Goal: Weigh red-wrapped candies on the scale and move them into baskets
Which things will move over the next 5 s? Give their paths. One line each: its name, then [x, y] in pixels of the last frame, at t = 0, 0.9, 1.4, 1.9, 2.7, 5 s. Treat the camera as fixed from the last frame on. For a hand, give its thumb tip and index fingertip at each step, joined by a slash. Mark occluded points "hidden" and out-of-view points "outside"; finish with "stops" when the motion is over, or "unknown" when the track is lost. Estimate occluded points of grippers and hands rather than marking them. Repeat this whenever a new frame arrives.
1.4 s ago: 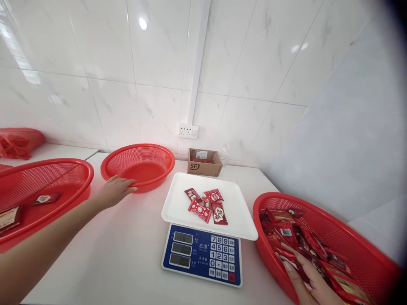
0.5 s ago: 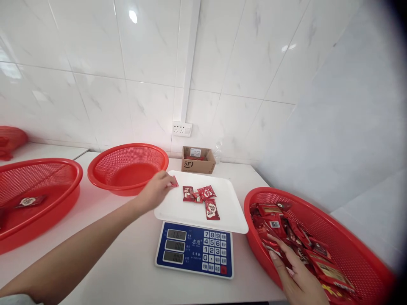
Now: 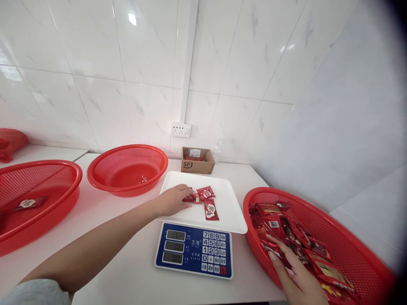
small dark red candy packet: [189, 197] [132, 180] stops
left hand: [190, 203]/[193, 193] [188, 193]/[192, 189] [170, 181]/[178, 177] [185, 188]/[194, 183] [164, 167]/[170, 164] unknown
right hand: [271, 253]/[267, 236] [270, 252]/[266, 235] [270, 254]/[266, 237] [270, 253]/[266, 236] [269, 253]/[265, 236] [320, 250]/[325, 249]

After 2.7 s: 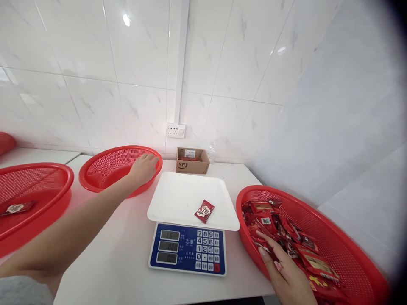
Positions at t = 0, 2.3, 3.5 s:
right hand: [260, 249]/[256, 233] [308, 244]/[312, 242] [181, 197]/[177, 190]

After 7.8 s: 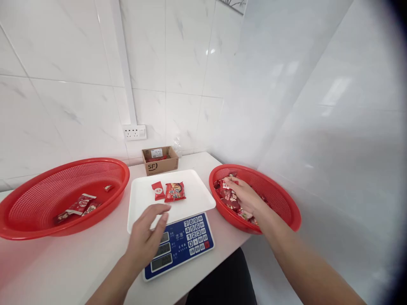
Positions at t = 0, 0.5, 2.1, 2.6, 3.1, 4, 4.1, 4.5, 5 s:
maroon candy packet: hidden [160, 200] [158, 210] stops
small red sachet with white label: hidden [179, 189] [178, 208] stops
left hand: [165, 214]/[169, 208] [163, 202]/[163, 196] unknown
right hand: [223, 179]/[222, 182] [180, 186]/[176, 188] [235, 213]/[233, 211] [235, 213]/[235, 212] [235, 213]/[233, 210] stops

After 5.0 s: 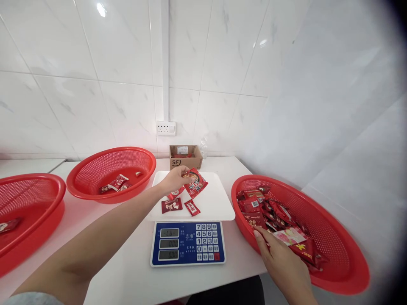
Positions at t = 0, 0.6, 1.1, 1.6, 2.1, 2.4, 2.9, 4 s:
red sachet with round white logo: [174, 194] [174, 186] [173, 181] [173, 185] [173, 183] hidden hidden [192, 187]
large red snack packet: [195, 183] [195, 192] [194, 191] [197, 195] [196, 198] stops
maroon candy packet: [172, 205] [172, 205] hidden hidden hidden hidden hidden [172, 190]
left hand: [195, 179]/[193, 176] [197, 188]/[194, 175] [196, 203]/[198, 186] [199, 210]/[201, 190] [197, 207]/[199, 188] [193, 212]/[192, 187] [195, 213]/[203, 192] [204, 198]/[197, 185]

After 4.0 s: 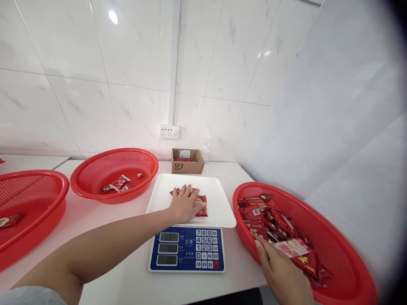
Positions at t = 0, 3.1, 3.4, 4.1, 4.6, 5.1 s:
small red cartoon-face candy: [140, 175] hidden [138, 193] [182, 228] [165, 219] [152, 212]
large red snack packet: [198, 205] [188, 206] stops
left hand: [206, 203]/[199, 190] [127, 209]/[123, 212] [142, 196]/[143, 194] [182, 236]/[183, 224] [120, 204]/[126, 204] [153, 217]/[152, 207]

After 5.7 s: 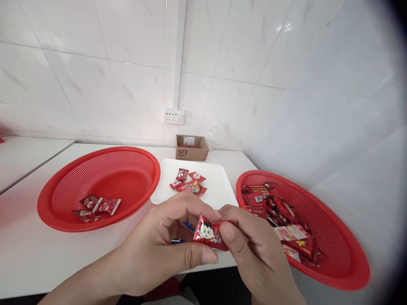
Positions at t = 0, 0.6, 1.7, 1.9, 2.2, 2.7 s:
small red cartoon-face candy: [211, 233] [218, 233] [213, 237] [212, 236] [215, 237] [217, 238]
left hand: [215, 255]/[220, 221] [209, 226]/[221, 207] [212, 248]/[220, 221] [208, 244]/[212, 221] [213, 244]/[213, 212] [210, 242]/[217, 221]
right hand: [218, 229]/[219, 245] [206, 243]/[206, 245] [221, 241]/[218, 249] [219, 245]/[217, 250] [225, 241]/[225, 252] [227, 238]/[223, 243]

